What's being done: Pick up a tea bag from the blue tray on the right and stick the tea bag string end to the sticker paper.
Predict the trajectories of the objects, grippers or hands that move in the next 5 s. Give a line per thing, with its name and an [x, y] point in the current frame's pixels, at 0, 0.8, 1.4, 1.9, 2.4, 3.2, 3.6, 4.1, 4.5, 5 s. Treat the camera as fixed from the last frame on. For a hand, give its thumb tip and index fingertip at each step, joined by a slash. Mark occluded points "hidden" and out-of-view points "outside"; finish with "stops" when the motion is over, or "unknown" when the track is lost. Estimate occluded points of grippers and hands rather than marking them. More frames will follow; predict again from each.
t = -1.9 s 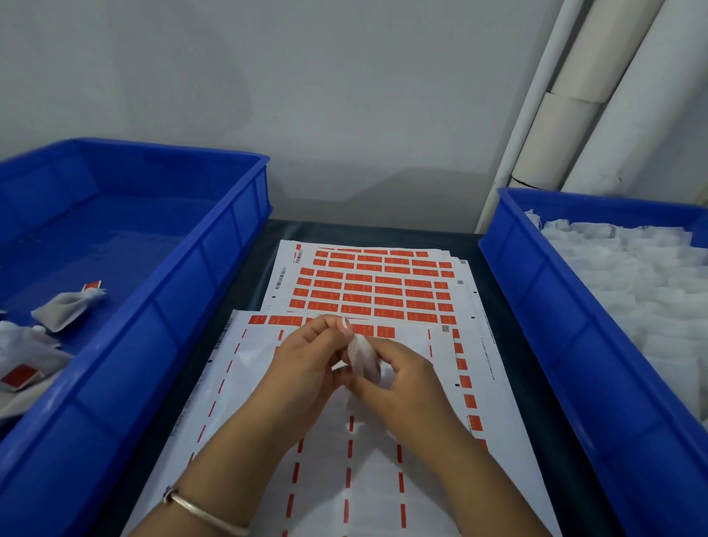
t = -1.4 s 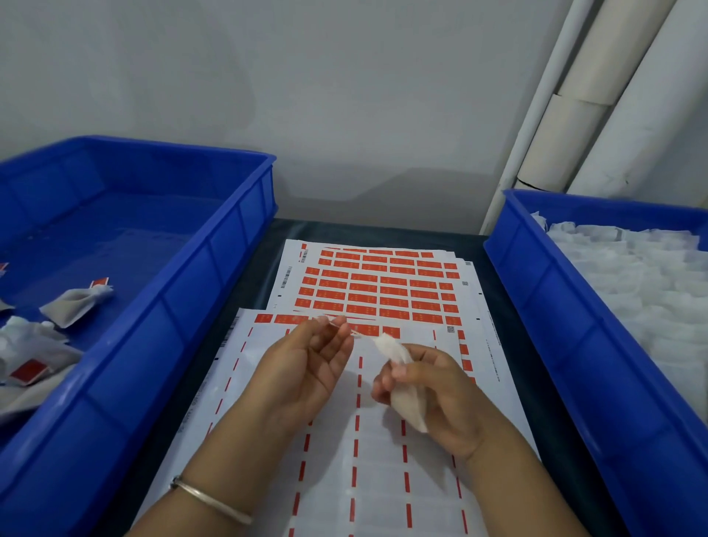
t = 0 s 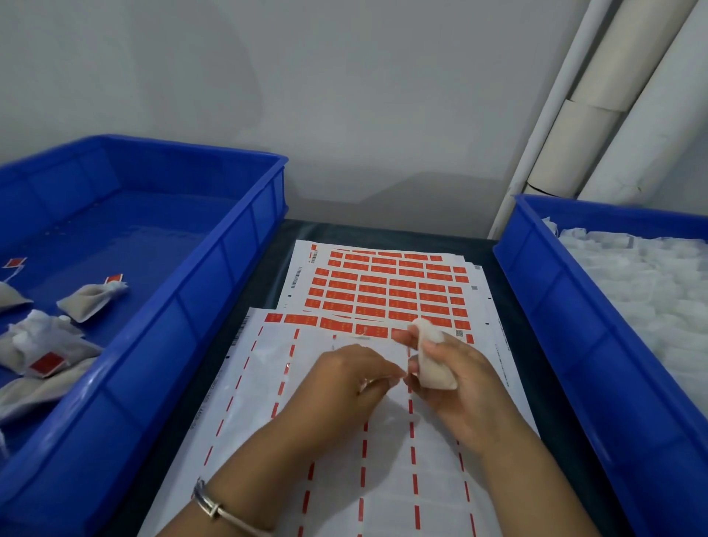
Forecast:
white tea bag with string: [434, 358] [392, 378] [404, 369] [439, 354] [409, 364] [388, 371] [394, 361] [412, 378] [407, 376] [422, 408]
left hand: [397, 376]/[412, 371] [387, 350]/[402, 356] [351, 318]/[361, 322] [391, 367]/[391, 373] [398, 351]/[397, 353] [372, 330]/[380, 343] [380, 352]/[373, 324] [388, 362]/[403, 345] [380, 341]/[380, 331] [369, 318]/[368, 326]
right hand: [416, 335]/[407, 325] [367, 362]/[370, 354] [388, 356]/[391, 339] [430, 327]/[432, 307] [383, 356]/[411, 297] [373, 364]/[384, 341] [380, 352]/[377, 351] [389, 359]/[380, 350] [386, 359]/[381, 347] [394, 359]/[371, 370]

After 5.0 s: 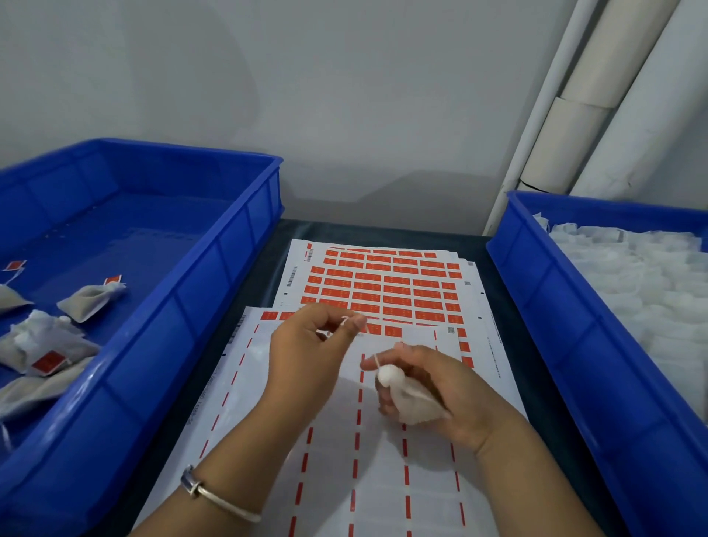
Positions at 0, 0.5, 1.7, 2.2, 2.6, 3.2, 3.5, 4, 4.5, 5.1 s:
white tea bag with string: [413, 397] [440, 381] [444, 353] [444, 351] [446, 351] [443, 348] [443, 349] [446, 348] stops
red sticker tag: [393, 331] [393, 331] [398, 316] stops
mostly used sheet of red stickers: [331, 430] [331, 430] [331, 396] [329, 396] [328, 398] [328, 400] stops
left hand: [361, 313]/[360, 320] [389, 299]/[386, 291] [409, 321]/[397, 305] [402, 322]/[399, 313] [405, 324]/[398, 312] [409, 323]/[401, 323] [405, 322]/[399, 319] [406, 324]/[399, 317] [390, 319]/[391, 318] [394, 316]/[391, 316]
right hand: [385, 351]/[363, 362] [432, 311]/[417, 319] [397, 316]/[404, 287] [393, 313]/[401, 290] [395, 312]/[405, 292] [394, 315]/[402, 298] [395, 318]/[401, 288] [397, 317]/[403, 296] stops

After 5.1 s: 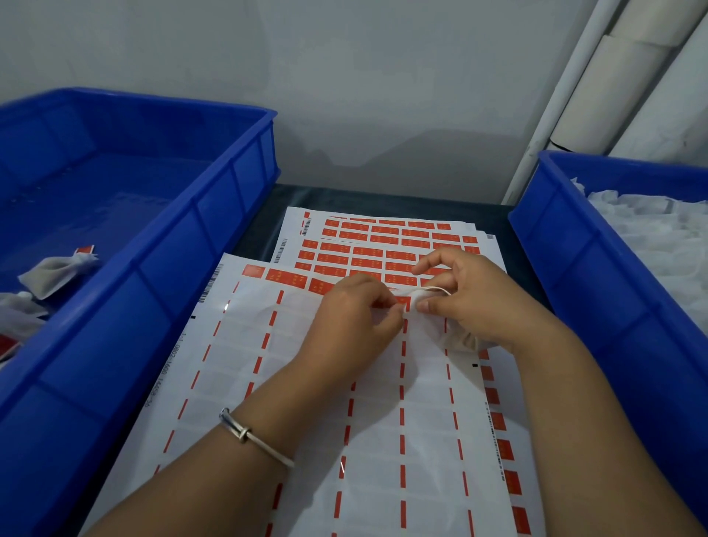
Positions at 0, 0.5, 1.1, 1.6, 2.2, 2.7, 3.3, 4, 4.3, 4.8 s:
white tea bag with string: [465, 338] [470, 340] [449, 357] [416, 368] [410, 373] [411, 376] [414, 370] [413, 373] [407, 373] [397, 376]
red sticker tag: [403, 302] [336, 261] [347, 303] [351, 307] [363, 335] [367, 339] [375, 326] [372, 330] [364, 324] [354, 303]
mostly used sheet of red stickers: [322, 400] [328, 393] [327, 418] stops
left hand: [400, 298]/[397, 298] [332, 252]/[332, 267] [329, 295]/[335, 303] [337, 298]/[343, 304] [353, 319]/[354, 328] [361, 315]/[371, 325] [370, 320]/[370, 314] [366, 322]/[354, 296] [359, 315]/[342, 282] [347, 303]/[346, 291]
right hand: [406, 301]/[411, 274] [415, 298]/[418, 277] [414, 300]/[414, 294] [392, 318]/[391, 290] [366, 334]/[375, 300] [362, 336]/[372, 302] [375, 320]/[390, 289] [368, 326]/[382, 292] [369, 324]/[376, 284] [340, 312]/[363, 275]

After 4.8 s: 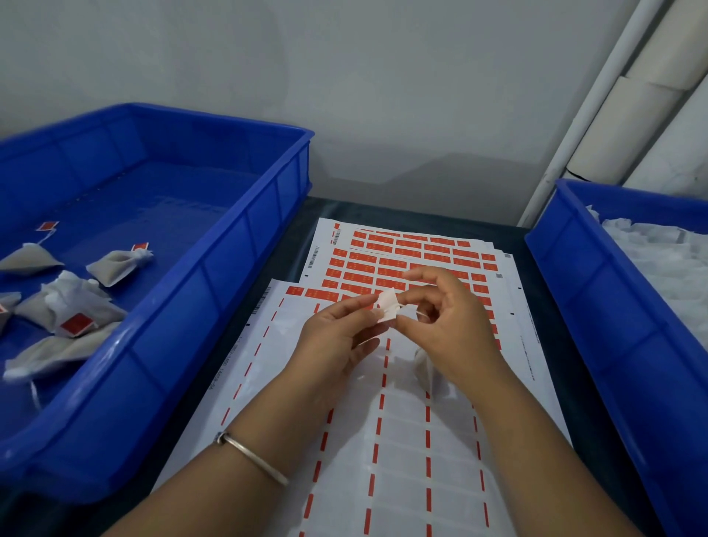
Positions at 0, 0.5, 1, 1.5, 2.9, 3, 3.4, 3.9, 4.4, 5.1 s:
white tea bag with string: [426, 371] [426, 364] [425, 371] [384, 343] [120, 293] stops
white tea bag with string: hidden hidden hidden hidden hidden hidden hidden outside [449, 370] [426, 365]
red sticker tag: [387, 306] [396, 301] [394, 316] [415, 244] hidden hidden hidden hidden hidden hidden
left hand: [379, 306]/[378, 295] [386, 304]/[387, 297] [394, 304]/[402, 304] [424, 239]/[417, 234] [434, 384]/[440, 372] [446, 391]/[447, 383] [487, 433]/[466, 378] [506, 410]/[480, 346] [481, 344]/[479, 329] [417, 326]/[421, 324]
right hand: [375, 312]/[399, 280] [391, 302]/[413, 283] [378, 318]/[405, 295] [454, 314]/[495, 260] outside outside outside outside [460, 312]/[460, 312] [494, 309]/[467, 311]

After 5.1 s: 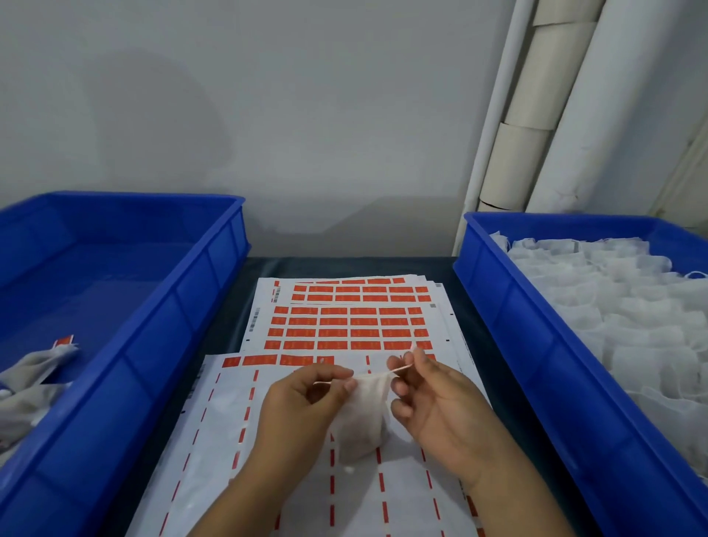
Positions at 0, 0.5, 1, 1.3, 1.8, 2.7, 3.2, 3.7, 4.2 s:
white tea bag with string: [361, 417] [376, 429] [378, 441] [348, 420] [417, 392] [386, 437] [372, 406] [378, 433] [398, 432]
left hand: [351, 377]/[352, 376] [403, 387]/[408, 383] [379, 382]/[390, 396] [339, 351]/[350, 357] [338, 364]/[339, 365] [377, 391]/[385, 399] [349, 372]/[364, 381] [338, 387]/[339, 369] [373, 397]/[378, 397]
right hand: [411, 350]/[390, 356] [408, 364]/[393, 363] [420, 343]/[388, 343] [322, 425]/[338, 400] [405, 364]/[394, 367] [352, 422]/[358, 403] [355, 398]/[364, 380] [348, 411]/[340, 410] [363, 420]/[341, 398]

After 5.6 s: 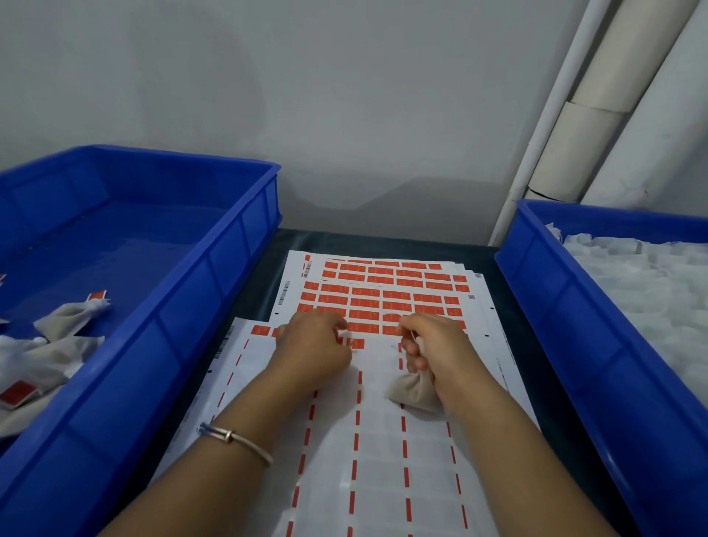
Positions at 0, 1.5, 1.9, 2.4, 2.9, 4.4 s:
white tea bag with string: [415, 391] [419, 375] [419, 379] [413, 378] [414, 377] [435, 380]
mostly used sheet of red stickers: [331, 436] [329, 426] [329, 426] [327, 424] [327, 426] [335, 422]
left hand: [345, 344]/[347, 323] [363, 331]/[352, 311] [374, 337]/[366, 328] [372, 339]/[361, 326] [366, 340]/[356, 328] [389, 347]/[379, 328]
right hand: [394, 318]/[391, 330] [374, 328]/[371, 327] [368, 342]/[372, 332] [362, 338]/[367, 333] [364, 331]/[368, 327] [379, 332]/[379, 331]

